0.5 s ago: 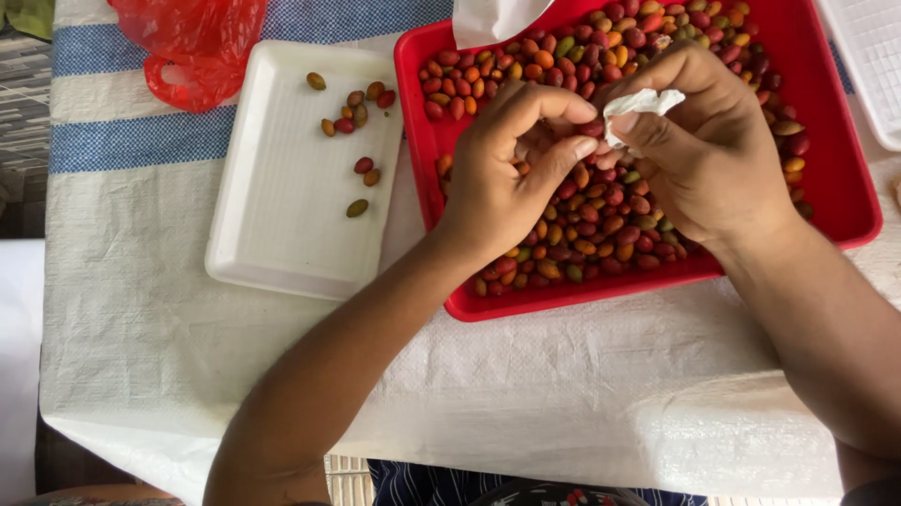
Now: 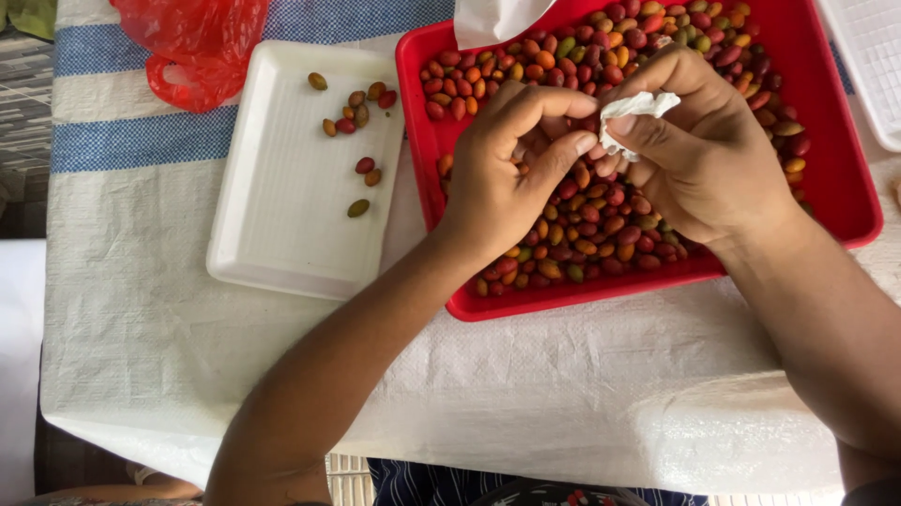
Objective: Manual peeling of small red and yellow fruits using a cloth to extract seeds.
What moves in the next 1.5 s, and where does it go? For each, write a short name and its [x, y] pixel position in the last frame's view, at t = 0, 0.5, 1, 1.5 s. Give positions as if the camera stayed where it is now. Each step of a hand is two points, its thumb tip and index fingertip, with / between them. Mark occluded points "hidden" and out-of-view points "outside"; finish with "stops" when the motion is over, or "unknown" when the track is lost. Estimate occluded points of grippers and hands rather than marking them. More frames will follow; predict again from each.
left hand: [588, 135]/[590, 111] [590, 138]/[587, 112] [595, 145]/[582, 129] [602, 142]/[591, 115]
right hand: [618, 120]/[624, 104] [604, 131]/[616, 117] [593, 136]/[606, 121] [619, 117]/[630, 104]

